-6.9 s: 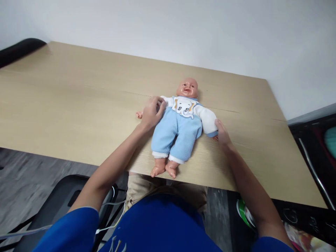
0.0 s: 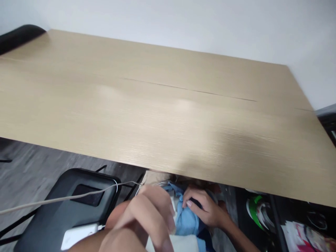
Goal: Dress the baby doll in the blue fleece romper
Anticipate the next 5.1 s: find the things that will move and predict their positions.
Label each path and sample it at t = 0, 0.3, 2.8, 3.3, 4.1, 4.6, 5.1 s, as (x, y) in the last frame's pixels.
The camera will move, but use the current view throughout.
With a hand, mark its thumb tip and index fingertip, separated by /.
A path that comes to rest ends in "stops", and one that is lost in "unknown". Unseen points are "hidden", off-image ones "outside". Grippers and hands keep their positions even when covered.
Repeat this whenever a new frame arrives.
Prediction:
baby doll in white outfit: (173, 223) (185, 231) (167, 234) (165, 230) (167, 222) (168, 232) (162, 228)
blue fleece romper: (186, 213) (190, 221) (187, 217) (190, 221) (193, 213) (196, 219) (194, 216)
right hand: (187, 201)/(183, 209) (187, 200)/(184, 209) (188, 201)/(185, 208) (172, 196)/(169, 194) (160, 189)/(160, 188) (163, 185)/(164, 184) (198, 185)/(198, 188)

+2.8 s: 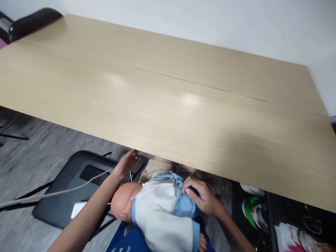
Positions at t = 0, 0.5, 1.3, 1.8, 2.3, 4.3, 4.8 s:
baby doll in white outfit: (165, 213) (164, 211) (165, 205) (166, 214) (160, 210) (163, 211) (171, 226)
blue fleece romper: (185, 202) (188, 206) (191, 203) (194, 210) (191, 208) (196, 185) (206, 184)
left hand: (139, 148)/(135, 153) (144, 169)/(140, 170) (159, 182)/(149, 185) (158, 196)/(154, 196) (150, 195)/(150, 192) (139, 192)/(145, 188) (126, 225)/(137, 213)
right hand: (187, 188)/(183, 194) (172, 183)/(169, 181) (160, 176)/(161, 175) (163, 174)/(165, 173) (197, 177)/(197, 180) (203, 191)/(199, 186) (186, 207)/(186, 212)

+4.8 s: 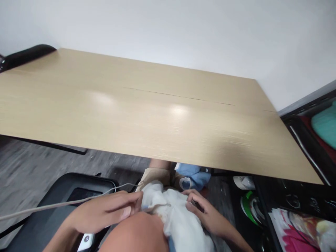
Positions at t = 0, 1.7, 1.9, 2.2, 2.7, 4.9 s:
baby doll in white outfit: (173, 220) (183, 138) (182, 133) (183, 127) (181, 115) (182, 103)
left hand: (131, 220)/(139, 216) (176, 85)/(195, 93) (175, 83)/(191, 91) (179, 81)/(192, 90) (178, 70)/(189, 83) (220, 94)/(209, 103)
right hand: (185, 201)/(186, 209) (199, 122)/(198, 125) (198, 115)/(196, 118) (201, 112)/(198, 115) (200, 114)/(203, 108) (225, 141)/(228, 151)

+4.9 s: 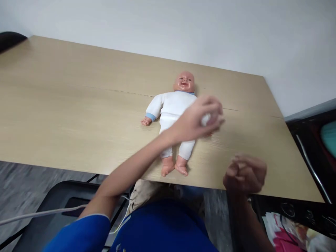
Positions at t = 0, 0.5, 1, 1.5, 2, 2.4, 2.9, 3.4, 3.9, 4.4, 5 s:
blue fleece romper: (193, 191) (193, 191) (196, 197) outside (187, 249) (180, 162) (174, 126) (174, 113) (173, 112) (177, 132) (189, 178)
left hand: (226, 117)/(211, 125) (194, 215)/(192, 213) (185, 193)/(181, 193) (172, 212)/(167, 210) (192, 193)/(190, 171) (213, 131)/(193, 106) (182, 131)/(196, 100) (185, 109)/(182, 100) (179, 115)/(175, 104) unknown
right hand: (227, 163)/(229, 176) (213, 196)/(205, 195) (215, 185)/(202, 184) (204, 230)/(204, 219) (221, 182)/(231, 167) (210, 146)/(211, 128) (201, 118)/(203, 110) (203, 134)/(203, 127) (189, 139)/(181, 125) (192, 148)/(185, 135) (206, 179)/(183, 150)

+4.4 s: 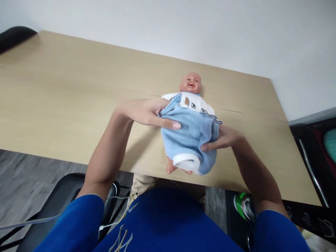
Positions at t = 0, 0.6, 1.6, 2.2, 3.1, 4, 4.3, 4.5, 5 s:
blue fleece romper: (189, 134) (194, 155) (183, 149) (185, 141) (179, 144) (188, 144) (187, 146) (190, 148) (193, 148)
right hand: (199, 149)/(191, 135) (211, 178)/(189, 149) (186, 150)/(190, 134) (188, 140)/(191, 140) (182, 149)/(182, 146) (195, 146)/(192, 135) (201, 145)/(195, 139) (202, 146)/(197, 138) (207, 147)/(200, 147)

